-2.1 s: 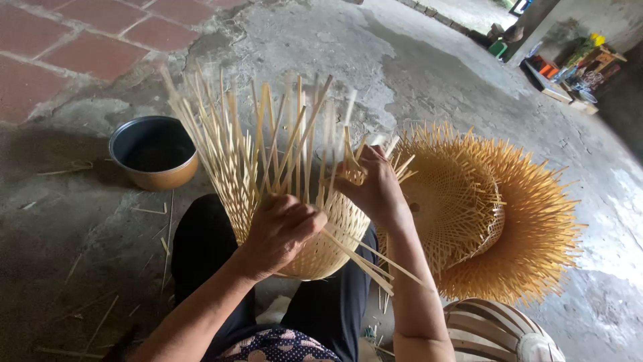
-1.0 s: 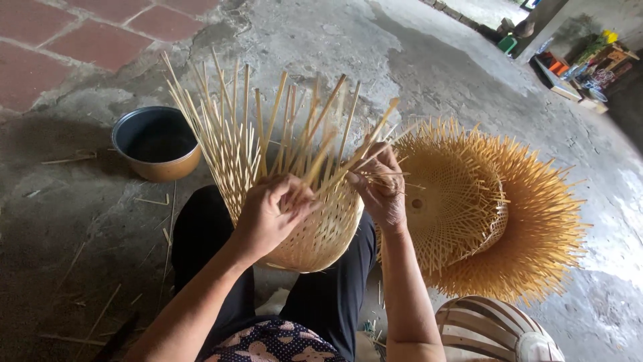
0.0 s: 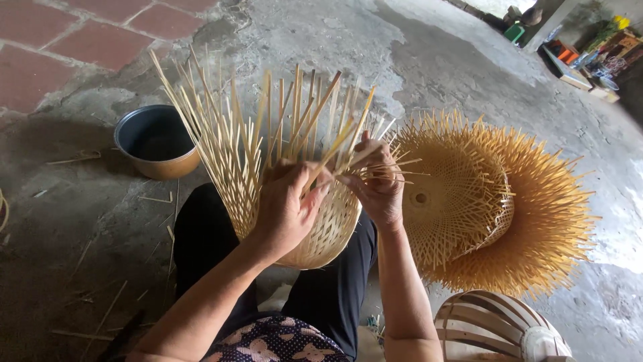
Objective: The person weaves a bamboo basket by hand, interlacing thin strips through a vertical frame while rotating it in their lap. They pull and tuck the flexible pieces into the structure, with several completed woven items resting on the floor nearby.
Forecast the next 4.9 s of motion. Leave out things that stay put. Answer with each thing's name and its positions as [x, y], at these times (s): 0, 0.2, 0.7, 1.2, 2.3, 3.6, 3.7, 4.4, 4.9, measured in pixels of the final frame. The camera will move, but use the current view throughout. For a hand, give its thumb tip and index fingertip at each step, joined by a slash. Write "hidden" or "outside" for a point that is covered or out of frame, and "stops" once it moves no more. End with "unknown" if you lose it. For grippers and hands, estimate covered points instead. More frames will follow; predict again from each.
left hand: [325, 188]/[325, 176] [335, 186]/[328, 170] [312, 194]/[317, 180] [307, 209]/[315, 205] [320, 216]/[323, 205] [313, 198]/[301, 188] [308, 195]/[299, 190] [318, 196]/[315, 187] [280, 178]/[268, 157]
right hand: [340, 178]/[355, 157] [347, 181]/[356, 169] [347, 160]/[344, 157] [356, 158]/[353, 167] [322, 166]/[326, 159] [348, 189]/[347, 163] [351, 179]/[358, 147] [341, 164]/[341, 153] [339, 168]/[356, 127]

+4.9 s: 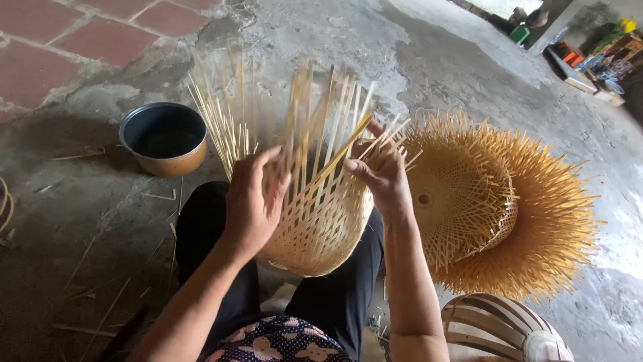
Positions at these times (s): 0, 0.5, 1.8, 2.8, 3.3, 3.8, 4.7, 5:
partly woven pale bamboo basket: [306, 206] [300, 201] [302, 201] [298, 201] stops
left hand: [288, 175]/[275, 153] [305, 187]/[296, 164] [314, 209]/[310, 202] [306, 205]/[313, 207] [314, 200]/[304, 188] [314, 198]/[309, 189] [314, 202]/[305, 211] [304, 200]/[307, 208]
right hand: [347, 166]/[364, 125] [360, 148]/[364, 141] [339, 163]/[347, 155] [333, 185]/[328, 165] [352, 201]/[354, 183] [345, 149]/[345, 141] [323, 154]/[326, 140] [318, 166]/[328, 152]

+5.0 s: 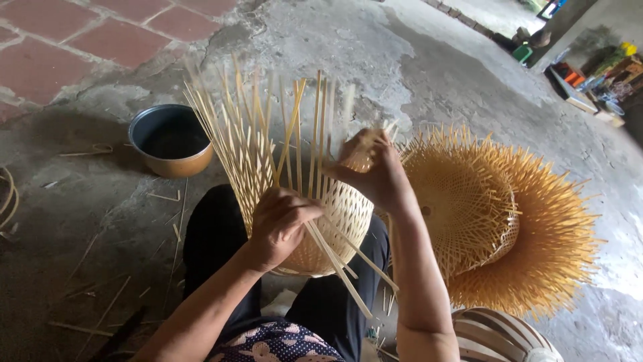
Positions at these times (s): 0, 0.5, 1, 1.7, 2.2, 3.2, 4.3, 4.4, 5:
left hand: [313, 205]/[315, 214] [323, 210]/[319, 218] [313, 198]/[306, 200] [312, 198]/[314, 186] [327, 198]/[332, 189] [316, 216]/[323, 217] [316, 205]/[311, 199] [315, 204]/[311, 197] [341, 216]/[341, 208]
right hand: [329, 173]/[338, 159] [315, 182]/[321, 171] [376, 184]/[358, 164] [345, 157]/[342, 150] [352, 158]/[360, 127] [339, 175]/[352, 176] [345, 173]/[350, 163] [341, 170]/[351, 163] [367, 161]/[384, 119]

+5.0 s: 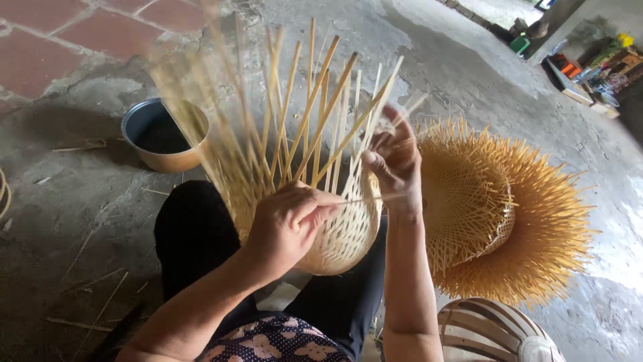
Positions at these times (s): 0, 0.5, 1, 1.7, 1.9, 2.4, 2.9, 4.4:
partly woven pale bamboo basket: [304, 203] [309, 202] [298, 207] [297, 205] [299, 205] [297, 205] [292, 206] [299, 198]
left hand: [337, 210]/[338, 202] [296, 180]/[292, 159] [313, 201]/[305, 178] [321, 208]/[312, 202] [316, 211]/[318, 205] [313, 209]/[316, 205] [315, 198]/[305, 183] [321, 183]/[320, 171]
right hand: [364, 154]/[381, 111] [365, 157]/[371, 148] [349, 152]/[353, 143] [343, 160]/[347, 145] [337, 160]/[334, 150] [331, 180]/[326, 164] [335, 193]/[339, 180] [337, 150]/[335, 141]

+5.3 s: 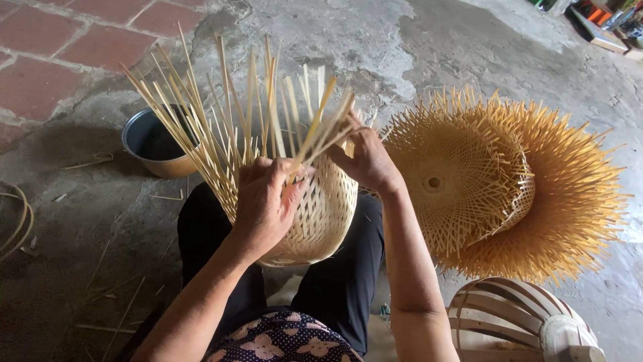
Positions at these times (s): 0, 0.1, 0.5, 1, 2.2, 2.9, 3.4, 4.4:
partly woven pale bamboo basket: [291, 196] [291, 196] [287, 197] [287, 198] [285, 198] [280, 203] [285, 203] [287, 208]
left hand: [310, 182]/[303, 170] [308, 181]/[300, 174] [304, 185]/[297, 170] [310, 190]/[299, 174] [294, 197]/[301, 201] [295, 193]/[287, 184] [298, 198]/[290, 192] [323, 178]/[321, 181]
right hand: [326, 148]/[324, 137] [327, 149]/[327, 123] [325, 156]/[320, 135] [316, 157]/[320, 139] [317, 155]/[323, 148] [314, 191]/[321, 178] [306, 161]/[316, 140] [348, 143]/[357, 140]

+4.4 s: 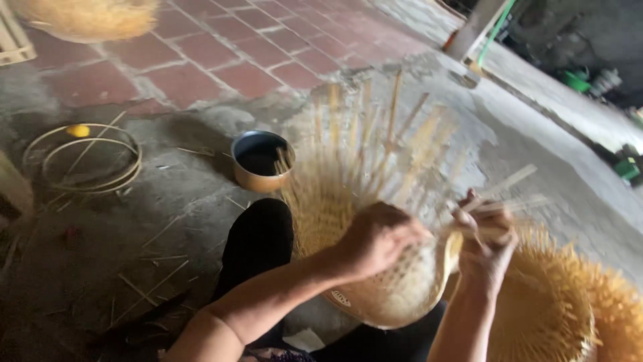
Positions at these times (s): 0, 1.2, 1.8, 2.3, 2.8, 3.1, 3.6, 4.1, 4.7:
left hand: [422, 235]/[421, 236] [406, 249]/[416, 242] [388, 244]/[389, 256] [398, 253]/[403, 260] [407, 251]/[404, 240] [402, 252]/[395, 240] [417, 245]/[424, 214] [407, 242]/[417, 218] [402, 249]/[420, 226]
right hand: [452, 215]/[461, 216] [437, 227]/[440, 218] [423, 224]/[434, 220] [397, 236]/[414, 226] [415, 259]/[427, 248] [436, 245]/[444, 228] [427, 236]/[449, 227] [439, 223]/[450, 215] [433, 231]/[436, 232]

